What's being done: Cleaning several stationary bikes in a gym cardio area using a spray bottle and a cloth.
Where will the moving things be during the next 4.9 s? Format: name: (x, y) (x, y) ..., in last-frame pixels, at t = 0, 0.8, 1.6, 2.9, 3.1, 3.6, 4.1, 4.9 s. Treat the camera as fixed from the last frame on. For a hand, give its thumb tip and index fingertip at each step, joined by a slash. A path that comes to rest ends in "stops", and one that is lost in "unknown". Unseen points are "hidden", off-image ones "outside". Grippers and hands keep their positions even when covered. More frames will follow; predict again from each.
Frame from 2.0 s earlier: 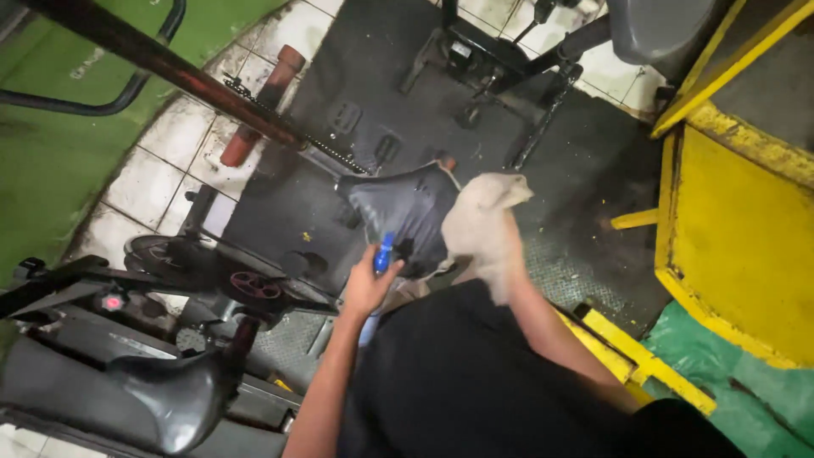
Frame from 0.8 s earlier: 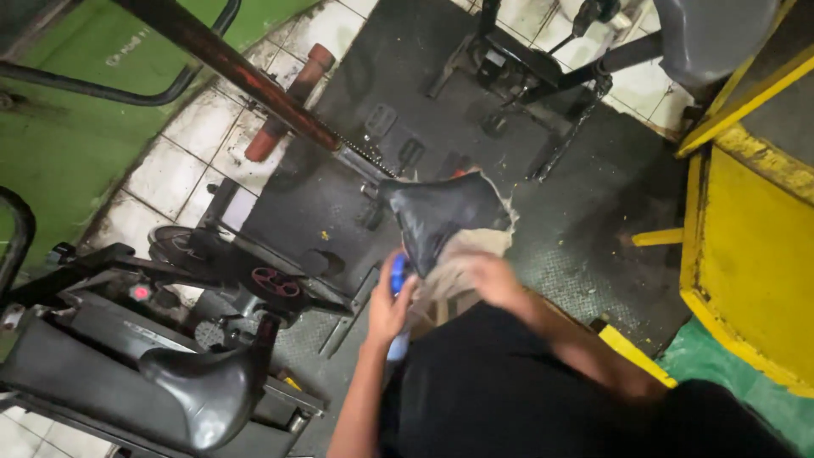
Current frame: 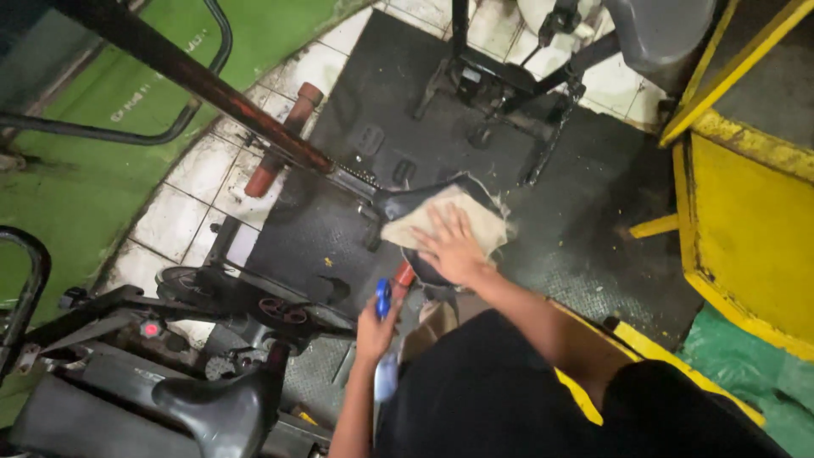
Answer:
spray bottle with blue nozzle: (384, 337) (386, 345) (387, 326) (572, 263) (580, 254) (477, 257) (484, 257) (548, 270)
beige cleaning cloth: (443, 223) (420, 226) (448, 264) (421, 263) (414, 246) (398, 276) (392, 223) (462, 179)
left hand: (400, 303)/(391, 297) (394, 313)/(389, 314) (398, 296)/(391, 289) (458, 245)/(392, 251) (422, 230)/(365, 239) (405, 279)/(380, 261) (398, 243)/(373, 211) (469, 188)/(450, 187)
right hand: (421, 254)/(414, 226) (404, 267)/(386, 242) (440, 298)/(427, 275) (566, 285)/(553, 241) (575, 273)/(562, 237) (468, 274)/(462, 254) (472, 267)/(472, 249) (533, 276)/(538, 262)

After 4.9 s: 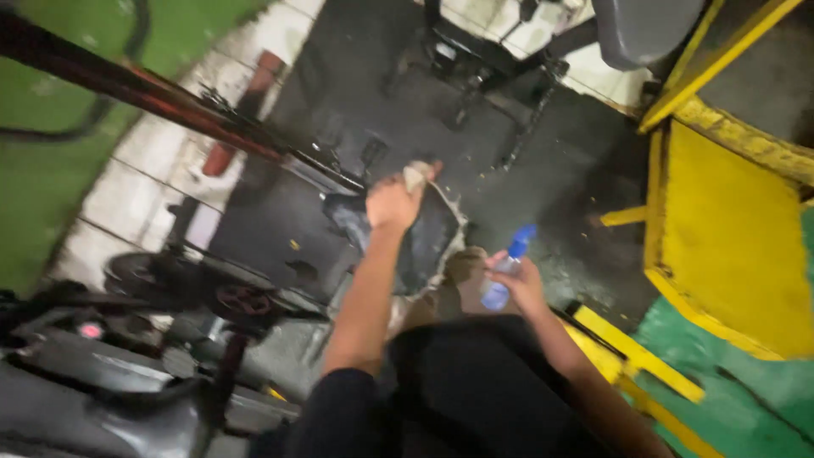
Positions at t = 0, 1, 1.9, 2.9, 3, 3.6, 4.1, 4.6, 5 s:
spray bottle with blue nozzle: (506, 270) (518, 256) (399, 262) (403, 237) (401, 235) (424, 266) (436, 264) (470, 247) (474, 240)
beige cleaning cloth: (415, 177) (405, 243) (328, 271) (326, 261) (308, 236) (324, 268) (333, 239) (388, 204) (383, 228)
left hand: (423, 188)/(404, 184) (421, 274)/(425, 241) (341, 282)/(296, 263) (355, 270)/(337, 237) (336, 240)/(309, 206) (350, 304)/(347, 265) (341, 222)/(286, 203) (395, 198)/(375, 187) (388, 216)/(368, 204)
right hand: (490, 276)/(497, 261) (505, 263)/(505, 243) (382, 272)/(392, 251) (391, 250)/(384, 235) (390, 249)/(382, 233) (411, 271)/(411, 252) (422, 271)/(421, 251) (458, 257)/(454, 239) (462, 248)/(458, 232)

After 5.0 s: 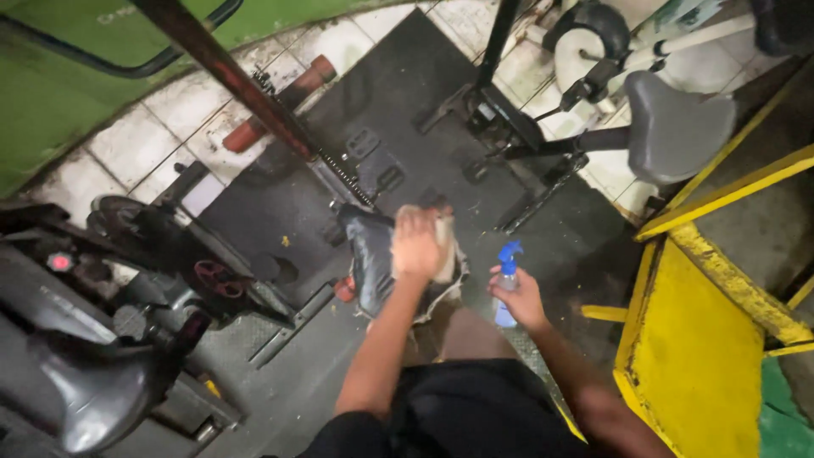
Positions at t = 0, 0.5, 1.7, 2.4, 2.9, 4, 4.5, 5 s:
spray bottle with blue nozzle: (506, 285) (483, 308) (505, 259) (299, 282) (274, 282) (305, 293) (297, 297) (302, 240)
beige cleaning cloth: (432, 242) (398, 269) (406, 254) (390, 248) (377, 244) (425, 177) (395, 230) (377, 263)
left hand: (444, 231)/(428, 215) (395, 250)/(367, 223) (368, 270)/(362, 248) (324, 272)/(321, 278) (294, 278)/(296, 278) (322, 283)/(321, 276) (319, 290)/(322, 273) (317, 255)/(327, 239)
right hand: (492, 288)/(493, 272) (466, 309)/(471, 293) (485, 260)/(492, 245) (372, 277)/(371, 234) (393, 258)/(393, 242) (426, 215)/(434, 203) (413, 249)/(408, 231) (414, 289)/(417, 266)

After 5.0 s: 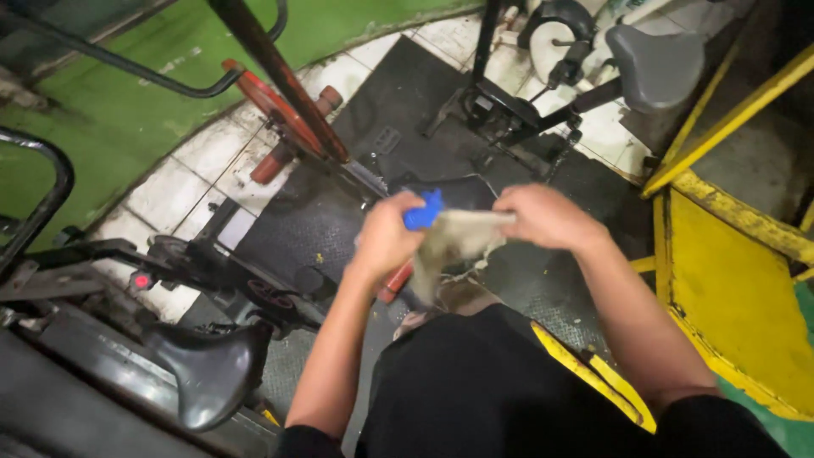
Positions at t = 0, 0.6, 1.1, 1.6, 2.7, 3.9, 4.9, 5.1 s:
spray bottle with blue nozzle: (407, 219) (408, 287) (390, 228) (403, 258) (365, 333) (388, 337) (362, 367) (364, 362)
beige cleaning cloth: (453, 244) (457, 247) (444, 233) (452, 234) (408, 197) (442, 222) (438, 277) (463, 275)
left hand: (422, 229)/(427, 214) (426, 289)/(430, 272) (402, 222)/(390, 216) (418, 250)/(399, 244) (374, 302)/(370, 302) (388, 311)/(385, 311) (373, 339)/(366, 335) (376, 336)/(369, 333)
right hand: (503, 246)/(499, 228) (501, 287)/(494, 274) (466, 218)/(476, 193) (491, 233)/(492, 233) (393, 210)/(400, 180) (446, 221)/(438, 203) (437, 298)/(421, 287) (463, 303)/(447, 271)

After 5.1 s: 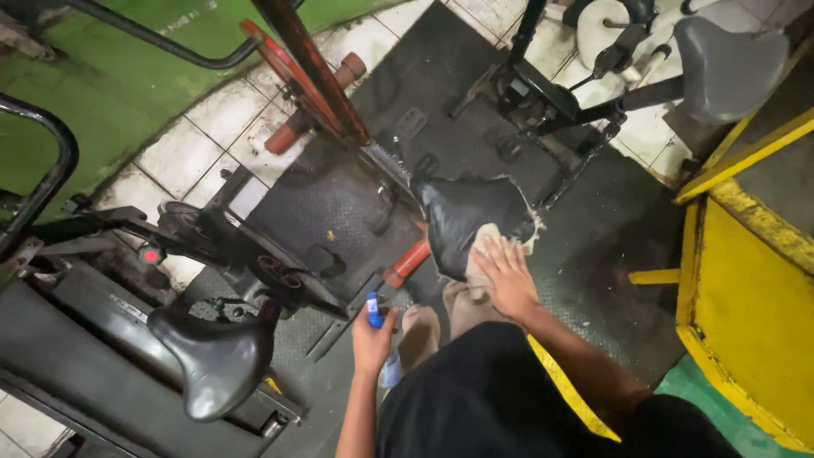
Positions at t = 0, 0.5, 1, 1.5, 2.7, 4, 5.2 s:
spray bottle with blue nozzle: (382, 333) (397, 334) (398, 310) (394, 313) (416, 298) (357, 309) (390, 319)
beige cleaning cloth: (488, 254) (431, 193) (427, 204) (450, 222) (436, 173) (453, 258) (437, 180)
left hand: (395, 309)/(389, 306) (405, 307)/(397, 305) (406, 284)/(399, 284) (406, 285)/(399, 287) (423, 271)/(418, 276) (371, 290)/(365, 291) (395, 294)/(389, 292)
right hand: (487, 284)/(474, 250) (406, 196)/(416, 178) (431, 235)/(410, 214) (443, 255)/(434, 231) (433, 173)/(445, 175) (452, 286)/(436, 275) (425, 179)/(443, 188)

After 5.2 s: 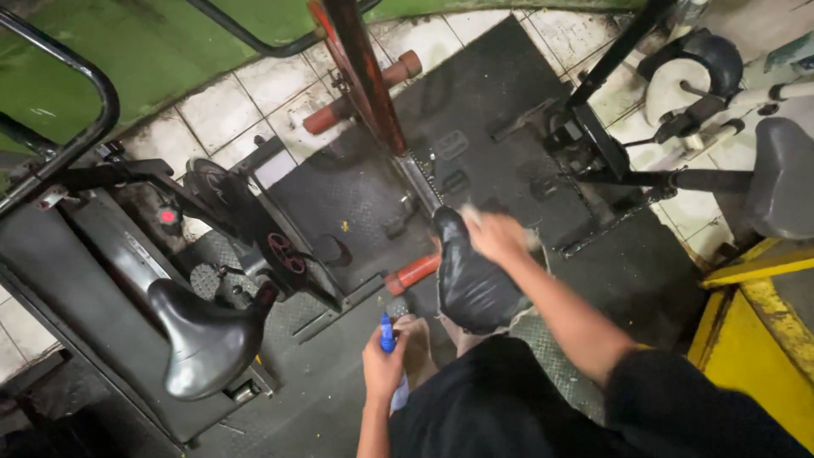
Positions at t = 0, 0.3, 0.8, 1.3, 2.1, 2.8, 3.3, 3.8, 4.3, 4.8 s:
spray bottle with blue nozzle: (393, 356) (396, 351) (396, 335) (427, 336) (441, 346) (432, 348) (424, 350) (425, 345) (414, 341) (413, 315)
beige cleaning cloth: (478, 221) (453, 203) (514, 320) (499, 321) (551, 212) (556, 279) (524, 284) (523, 272) (449, 229) (456, 297)
left hand: (405, 332)/(399, 327) (410, 330)/(402, 323) (418, 327)/(410, 326) (442, 343)/(448, 302) (458, 353)/(463, 314) (446, 354)/(447, 315) (439, 358)/(443, 321) (441, 350)/(440, 315) (421, 347)/(420, 313) (421, 320)/(422, 287)
right hand: (466, 218)/(482, 230) (441, 204)/(454, 205) (496, 355)/(479, 330) (471, 334)/(487, 304) (575, 201)/(558, 191) (595, 261)/(579, 253) (506, 298)/(511, 270) (483, 283)/(503, 250) (420, 232)/(425, 215) (440, 317)/(438, 294)

